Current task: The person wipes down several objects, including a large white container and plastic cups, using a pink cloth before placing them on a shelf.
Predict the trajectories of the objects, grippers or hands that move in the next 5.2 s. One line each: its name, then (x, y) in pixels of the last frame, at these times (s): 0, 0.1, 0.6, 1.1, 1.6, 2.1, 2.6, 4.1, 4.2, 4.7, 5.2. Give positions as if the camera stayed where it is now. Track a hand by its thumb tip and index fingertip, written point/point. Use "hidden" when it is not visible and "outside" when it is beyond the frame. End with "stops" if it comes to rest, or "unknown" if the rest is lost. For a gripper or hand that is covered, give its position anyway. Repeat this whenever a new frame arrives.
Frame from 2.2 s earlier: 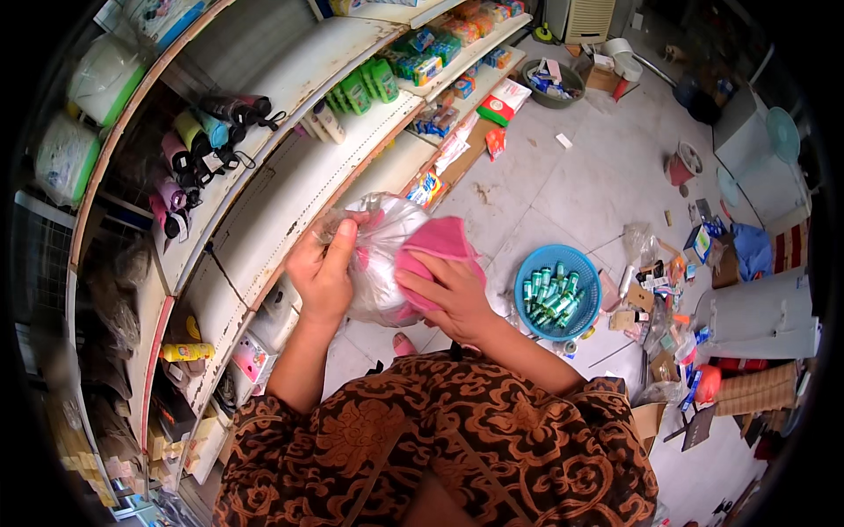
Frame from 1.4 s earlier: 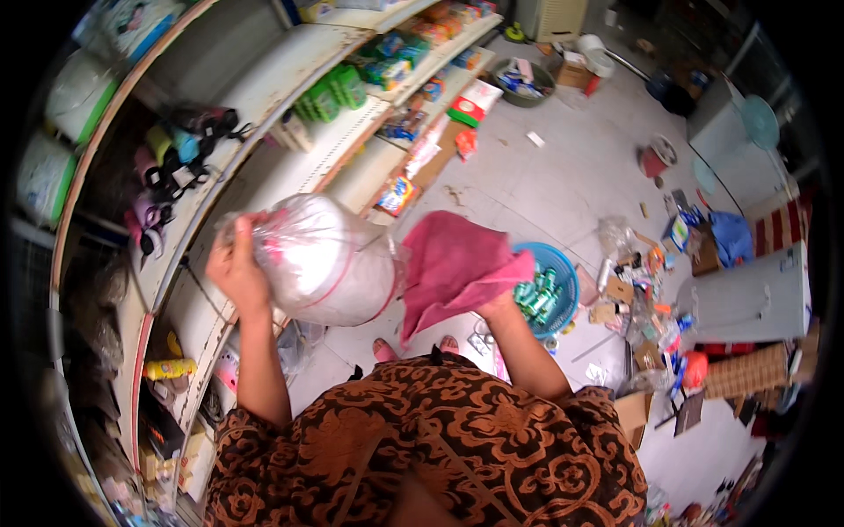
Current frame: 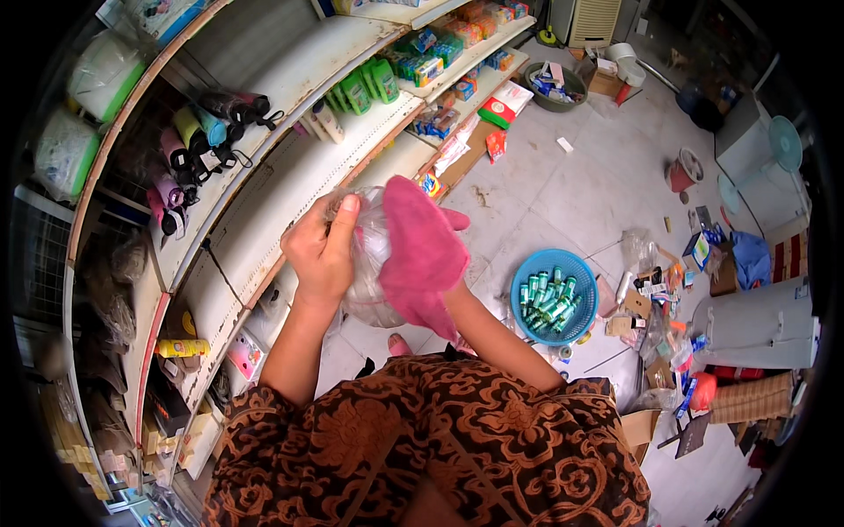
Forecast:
plastic-wrapped white container with pink trim: (372, 260) (394, 251) (395, 252) (381, 272) (379, 259) (382, 283) (384, 283) (390, 247) (390, 248) (390, 243) (381, 254)
pink cloth: (422, 253) (456, 263) (458, 274) (431, 221) (440, 235) (426, 231) (407, 235) (458, 243) (443, 244) (447, 227) (455, 277)
left hand: (350, 202)/(353, 201) (353, 198)/(350, 193) (362, 192)/(359, 183) (299, 210)/(334, 222) (335, 210)/(347, 222) (367, 208)/(370, 219) (361, 198)/(368, 226) (334, 194)/(342, 217) (333, 190)/(341, 216) (320, 190)/(332, 216) (278, 187)/(294, 214)
right hand: (405, 235)/(408, 206) (419, 231)/(416, 214) (438, 235)/(401, 226) (413, 250)/(405, 224) (418, 250)/(421, 219) (396, 255)/(398, 218) (406, 255)/(409, 242) (418, 260)/(419, 225) (426, 253)/(425, 223) (423, 252)/(425, 215) (465, 236)/(446, 223)

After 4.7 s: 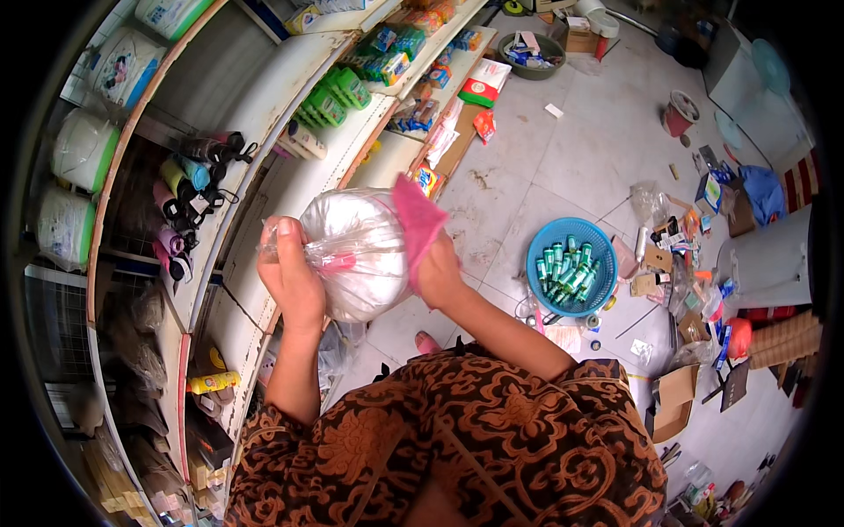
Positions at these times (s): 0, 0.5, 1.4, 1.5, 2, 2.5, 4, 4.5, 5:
plastic-wrapped white container with pink trim: (356, 254) (360, 264) (382, 305) (375, 304) (340, 276) (333, 271) (345, 241) (332, 235) (307, 247)
pink cloth: (418, 224) (446, 270) (447, 283) (421, 255) (386, 268) (370, 266) (378, 268) (460, 189) (398, 215)
left hand: (279, 220)/(297, 241) (244, 226)/(266, 246) (317, 233)/(341, 213) (317, 235)/(337, 213) (295, 217)/(316, 192) (299, 208)/(321, 185) (269, 196)/(301, 181) (214, 220)/(250, 190) (196, 248)/(241, 213)
right hand: (400, 254)/(394, 217) (446, 228)/(426, 219) (429, 260)/(415, 265) (426, 263)/(412, 260) (398, 310)/(386, 284) (376, 306)/(373, 278) (367, 303)/(343, 281) (470, 161)/(445, 144) (350, 198)/(343, 168)

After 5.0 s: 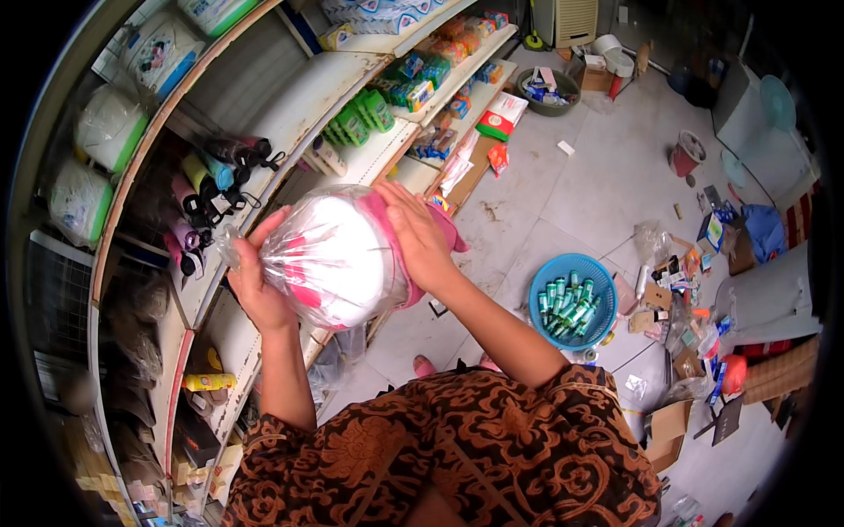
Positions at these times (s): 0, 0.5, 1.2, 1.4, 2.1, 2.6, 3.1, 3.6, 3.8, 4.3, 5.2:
plastic-wrapped white container with pink trim: (338, 257) (340, 279) (336, 289) (335, 295) (346, 292) (356, 277) (371, 291) (364, 293) (373, 302) (341, 297) (328, 259)
pink cloth: (425, 237) (438, 279) (482, 288) (489, 292) (391, 266) (467, 285) (470, 289) (498, 239) (384, 253) (475, 269) (369, 215)
left hand: (230, 243)/(277, 216) (209, 252)/(262, 233) (190, 264)/(230, 246) (201, 269)/(238, 254) (256, 257)/(301, 247) (231, 254)/(269, 236) (266, 301)/(291, 218) (273, 279)/(302, 258) (296, 283)/(321, 255) (235, 292)/(261, 268) (251, 270)/(261, 255)
right hand: (383, 216)/(376, 188) (411, 221)/(406, 229) (499, 234)/(460, 239) (510, 260)/(481, 261) (379, 279)/(368, 244) (463, 254)/(447, 245) (456, 256)/(434, 263) (470, 238)/(464, 230) (400, 259)/(397, 230) (485, 250)/(475, 244) (394, 246)/(382, 229)

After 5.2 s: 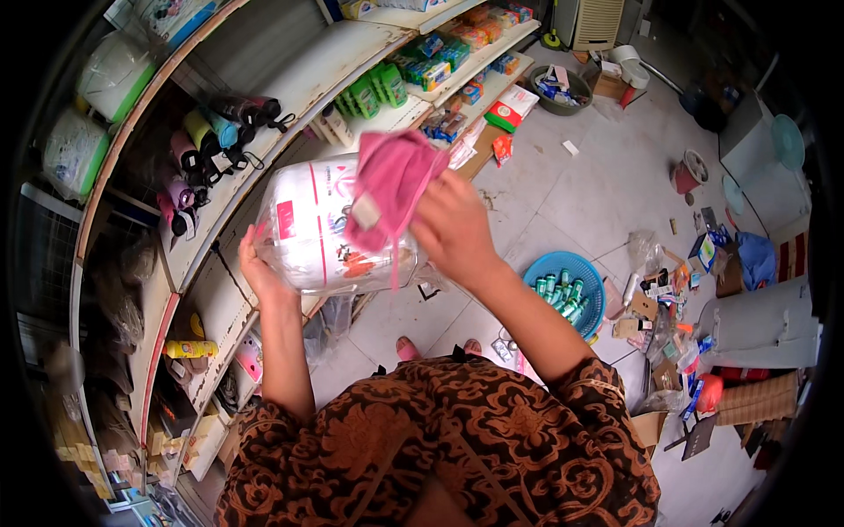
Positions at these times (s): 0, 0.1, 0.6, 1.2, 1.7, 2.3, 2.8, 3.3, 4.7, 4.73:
plastic-wrapped white container with pink trim: (332, 227) (359, 224) (337, 201) (370, 200) (388, 233) (373, 253) (360, 243) (338, 232) (327, 210) (321, 213)
pink cloth: (392, 184) (430, 146) (422, 155) (450, 140) (455, 187) (382, 205) (408, 212) (368, 207) (446, 270) (450, 270)
left hand: (250, 231)/(262, 216) (256, 225)/(271, 212) (273, 210)/(288, 187) (272, 209)/(306, 193) (290, 215)/(314, 189) (331, 213)/(342, 200) (296, 210)/(320, 215) (264, 221)/(298, 211) (261, 221)/(275, 194) (260, 220)/(273, 192)
right hand: (413, 220)/(403, 200) (450, 168)/(441, 153) (419, 243)/(402, 208) (455, 153)/(451, 136) (460, 198)/(445, 199) (403, 260)/(385, 233) (417, 273)/(404, 247) (393, 274)/(366, 256) (466, 262)/(449, 244) (471, 256)/(452, 242)

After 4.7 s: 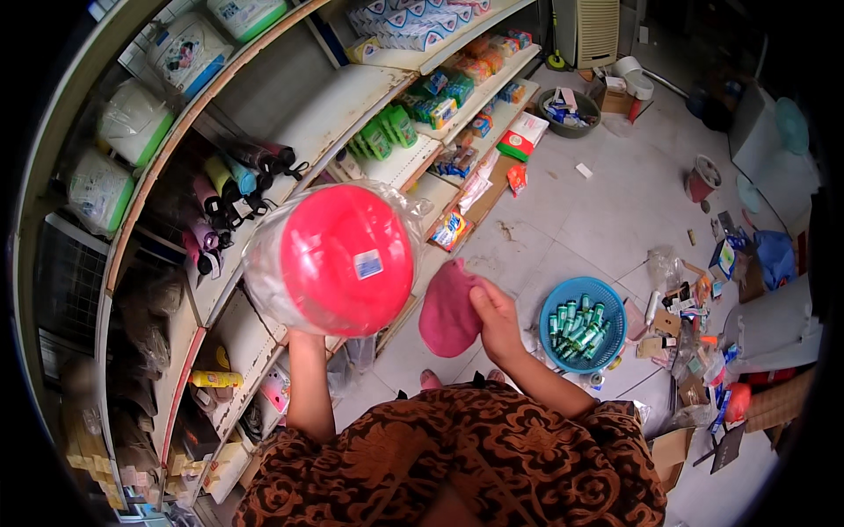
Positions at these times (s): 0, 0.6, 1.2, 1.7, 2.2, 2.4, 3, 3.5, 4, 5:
plastic-wrapped white container with pink trim: (332, 260) (337, 246) (337, 240) (356, 255) (385, 229) (362, 232) (392, 265) (370, 281) (299, 219) outside
pink cloth: (450, 308) (429, 278) (428, 235) (479, 240) (362, 279) (494, 222) (380, 225) (482, 331) (429, 299) outside
left hand: (277, 268)/(289, 242) (279, 283)/(297, 258) (260, 281)/(277, 251) (272, 280)/(294, 258) (294, 265)/(325, 247) (270, 270)/(297, 252) (325, 246)/(339, 236) (265, 244)/(302, 232) (160, 212)/(195, 137) outside
right hand: (467, 294)/(451, 282) (435, 320)/(420, 295) (423, 198)/(417, 173) (496, 196)/(473, 192) (378, 308)/(361, 305) (497, 205)/(494, 186) (429, 253)/(410, 235) (471, 262)/(449, 276) (413, 213)/(389, 227) outside

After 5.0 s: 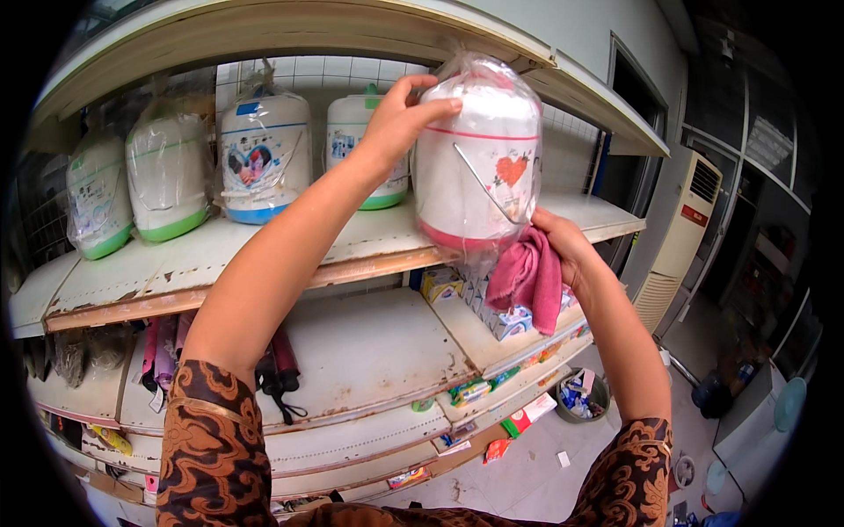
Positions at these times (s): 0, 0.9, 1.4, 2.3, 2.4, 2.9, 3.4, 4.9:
plastic-wrapped white container with pink trim: (477, 158) (450, 151) (429, 149) (425, 146) (411, 148) (422, 146) stops
pink cloth: (526, 277) (508, 244) (497, 228) (491, 224) (473, 224) (519, 219) (449, 422) (392, 489)
unwrapped white container with green base: (363, 152) (365, 154) (348, 156) (334, 150) stops
left hand: (456, 104)/(433, 83) (395, 118)/(392, 95) (381, 112)/(384, 96) (256, 195)/(275, 129) (240, 192)/(261, 126) (249, 209)/(252, 148) (333, 507)/(359, 467) outside/(303, 526)
right hand: (526, 208)/(510, 208) (480, 200)/(491, 159) (465, 191)/(467, 154) (459, 191)/(457, 154) (442, 191)/(444, 152) (505, 165)/(508, 151) (465, 355)/(453, 351) (368, 458)/(360, 466)

